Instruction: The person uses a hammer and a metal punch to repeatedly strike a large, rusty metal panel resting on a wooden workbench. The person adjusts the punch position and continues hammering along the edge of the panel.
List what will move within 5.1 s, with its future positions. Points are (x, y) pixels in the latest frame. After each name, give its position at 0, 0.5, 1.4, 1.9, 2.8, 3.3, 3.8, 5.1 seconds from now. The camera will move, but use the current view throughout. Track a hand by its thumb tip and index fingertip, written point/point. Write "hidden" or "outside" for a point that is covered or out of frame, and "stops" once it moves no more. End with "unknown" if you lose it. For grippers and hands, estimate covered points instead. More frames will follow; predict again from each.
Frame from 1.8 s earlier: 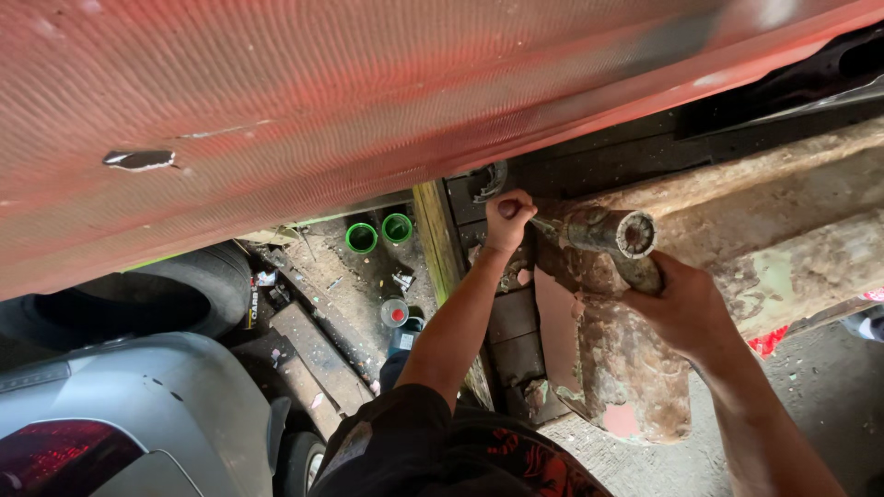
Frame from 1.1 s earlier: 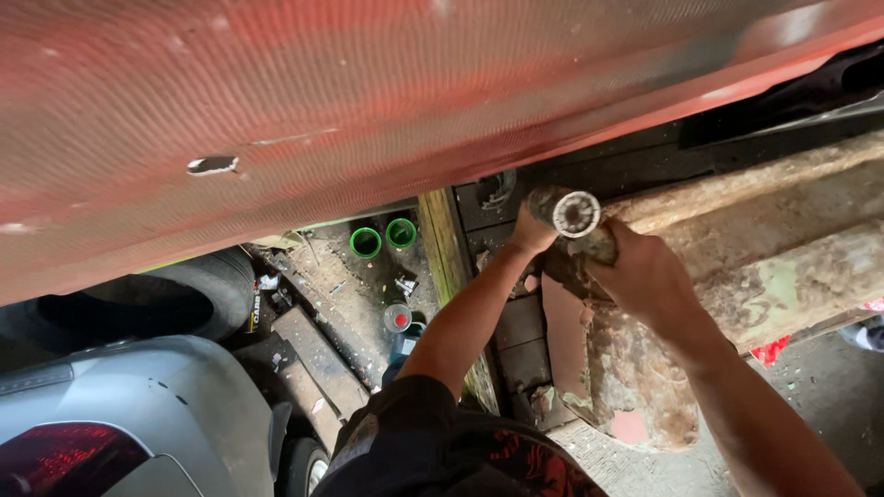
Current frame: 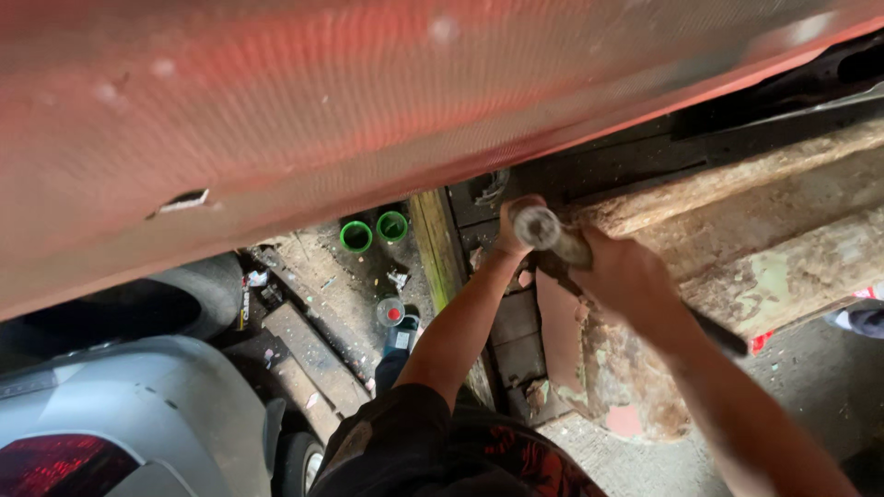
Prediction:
metal-headed hammer with black grip: (555, 243) (564, 233) (613, 235) (558, 226) (620, 236) (617, 239) (594, 248) (603, 245)
metal punch with dark red handle: (517, 213) (518, 215) (519, 220) (522, 222) (528, 227) (525, 230) (525, 224) (532, 221)
left hand: (552, 199)/(553, 201) (574, 205)/(574, 198) (539, 203)/(538, 207) (553, 188)/(552, 197) (549, 210)/(545, 218) (546, 214)/(543, 218) (561, 207)/(558, 213) (564, 200)/(553, 219)
right hand: (574, 273)/(586, 245) (593, 257)/(590, 230) (630, 275)/(639, 263) (579, 259)/(577, 228) (633, 282)/(641, 261) (628, 282)/(640, 269) (609, 285)/(618, 265) (612, 288)/(625, 265)

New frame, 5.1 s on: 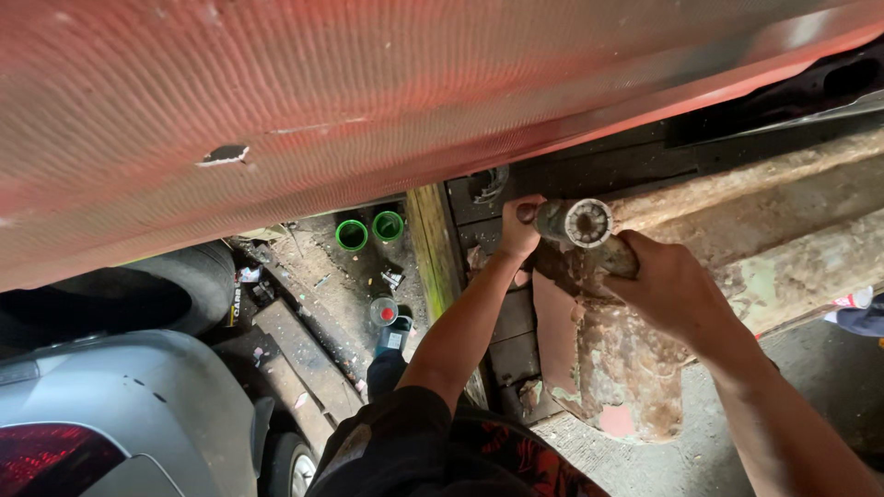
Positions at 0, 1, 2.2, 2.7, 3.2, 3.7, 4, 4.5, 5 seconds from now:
metal-headed hammer with black grip: (597, 237) (602, 240) (612, 235) (617, 243) (574, 248) (581, 249) (647, 261) (672, 336) (708, 386)
left hand: (560, 194)/(548, 213) (559, 201)/(549, 213) (554, 212)/(545, 221) (551, 210)/(538, 213) (570, 216)/(569, 216) (585, 220)/(585, 208) (553, 200)/(535, 212) (533, 212)/(526, 221) (523, 206)/(521, 216)
right hand: (604, 279)/(617, 257) (611, 280)/(623, 256) (617, 277)/(629, 248) (616, 287)/(627, 264) (580, 274)/(595, 249) (592, 285)/(606, 253) (637, 301)/(649, 277) (656, 361)/(665, 357) (683, 409)/(690, 409)

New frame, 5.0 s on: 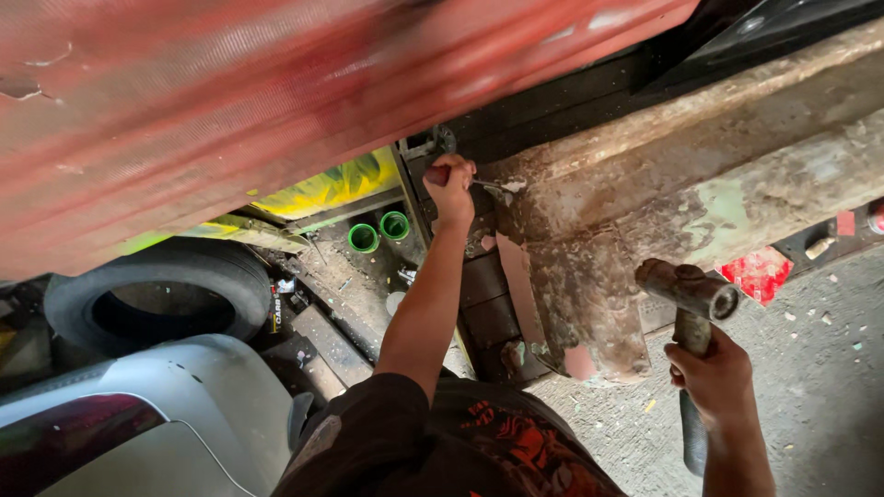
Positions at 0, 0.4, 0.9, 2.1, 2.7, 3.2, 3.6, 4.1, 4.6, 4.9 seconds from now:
metal-headed hammer with black grip: (692, 320) (678, 308) (666, 285) (664, 225) (655, 235) (645, 223) (686, 217) (692, 210) (696, 213) (744, 196)
metal punch with dark red handle: (459, 178) (449, 182) (503, 215) (511, 260) (498, 250) (577, 288) (606, 302) (607, 325) (609, 335) (604, 344)
left hand: (464, 162)/(462, 172) (452, 166)/(443, 182) (529, 209)/(516, 218) (528, 262)/(512, 248) (518, 241)/(506, 237) (593, 268)/(578, 270) (624, 281)/(611, 280) (631, 296)/(619, 308) (637, 312)/(625, 323) (622, 319)/(617, 332)
right hand: (667, 348)/(675, 347) (653, 333)/(659, 329) (641, 308)/(648, 308) (651, 247)/(649, 245) (643, 256)/(643, 256) (641, 248)/(647, 249) (700, 245)/(680, 228) (709, 235)/(678, 204) (707, 240)/(702, 242) (741, 232)/(746, 218)

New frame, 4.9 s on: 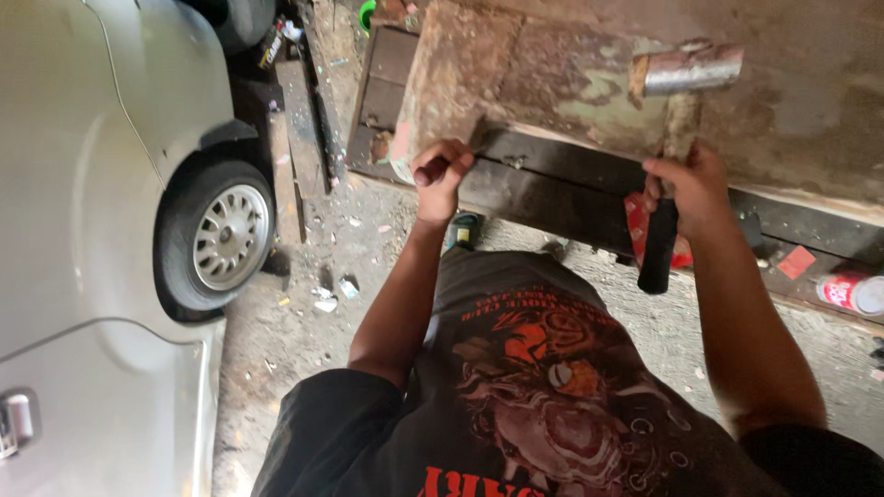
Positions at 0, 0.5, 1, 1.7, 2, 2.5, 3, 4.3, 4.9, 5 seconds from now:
metal-headed hammer with black grip: (680, 124) (697, 176) (725, 166) (699, 161) (665, 199) (654, 180) (720, 198) (765, 211) (778, 203) (780, 206)
metal punch with dark red handle: (435, 170) (562, 233) (574, 213) (539, 195) (559, 162) (581, 168) (574, 173) (476, 153) (541, 140) (558, 124)
left hand: (468, 160)/(455, 168) (586, 266)/(569, 231) (584, 252)/(579, 219) (557, 217)/(545, 191) (573, 164)/(573, 155) (603, 177)/(598, 144) (585, 179)/(581, 166) (502, 148)/(494, 146) (583, 131)/(568, 137) (598, 115)/(582, 123)
right hand: (650, 164)/(666, 154) (677, 214)/(682, 207) (699, 207)/(706, 196) (669, 203)/(680, 197) (659, 225)/(669, 183) (652, 221)/(658, 201) (687, 225)/(693, 238) (727, 242)/(738, 234) (738, 232)/(749, 224) (740, 234)/(752, 228)

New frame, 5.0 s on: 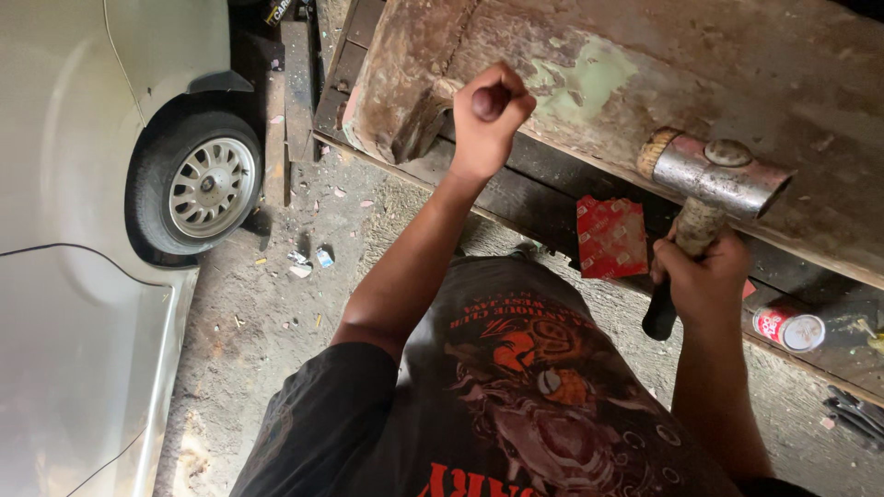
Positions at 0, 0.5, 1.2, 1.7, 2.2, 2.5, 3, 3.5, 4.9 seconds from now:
metal-headed hammer with black grip: (700, 218) (710, 235) (733, 231) (717, 239) (767, 248) (776, 246) (781, 231) (748, 104) (738, 105)
metal punch with dark red handle: (490, 102) (572, 61) (583, 76) (637, 157) (658, 148) (669, 155) (673, 168) (629, 83) (580, 78)
left hand: (530, 98)/(514, 104) (609, 62)/(587, 70) (614, 83)/(595, 86) (668, 146)/(652, 142) (679, 155)/(685, 115) (682, 176)/(686, 143) (692, 181)/(690, 152) (652, 102)/(647, 91) (610, 97)/(615, 83)
right hand: (662, 241)/(672, 236) (673, 257)/(683, 252) (692, 252)/(705, 251) (693, 268)/(715, 228) (710, 268)/(709, 282) (716, 264)/(716, 270) (717, 250)/(719, 255) (718, 177)/(735, 169) (707, 164)/(722, 144)

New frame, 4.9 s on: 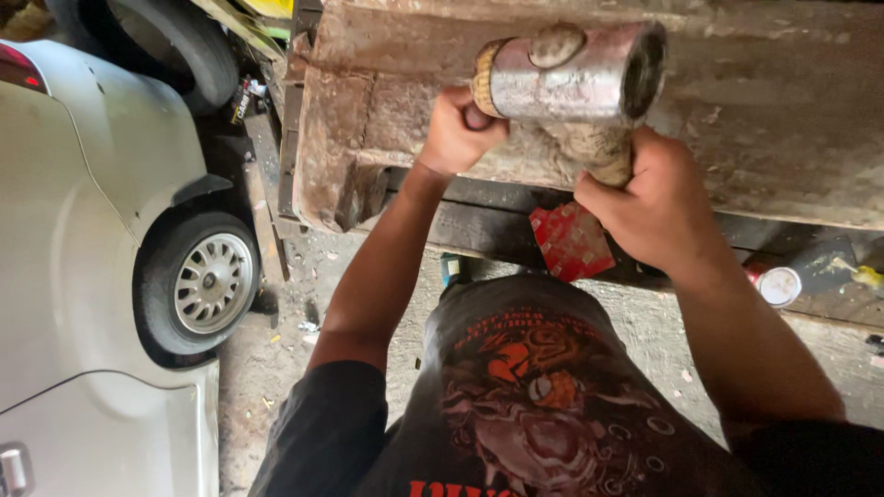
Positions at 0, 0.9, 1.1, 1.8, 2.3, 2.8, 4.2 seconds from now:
metal-headed hammer with black grip: (586, 117) (589, 169) (615, 181) (746, 196) (758, 197) (760, 185) (772, 213)
metal punch with dark red handle: (475, 116) (496, 130) (522, 140) (578, 147) (597, 144) (592, 148) (603, 158)
left hand: (506, 125)/(507, 112) (532, 133)/(520, 126) (542, 144)/(546, 134) (597, 146)/(579, 143) (614, 142)/(599, 137) (614, 146)/(589, 139) (617, 158)/(602, 149)
right hand: (578, 172)/(586, 152) (582, 217)/(592, 197) (601, 233)/(611, 209) (679, 234)/(689, 223) (667, 231)/(677, 234) (693, 228)/(701, 229) (695, 234)/(704, 224)

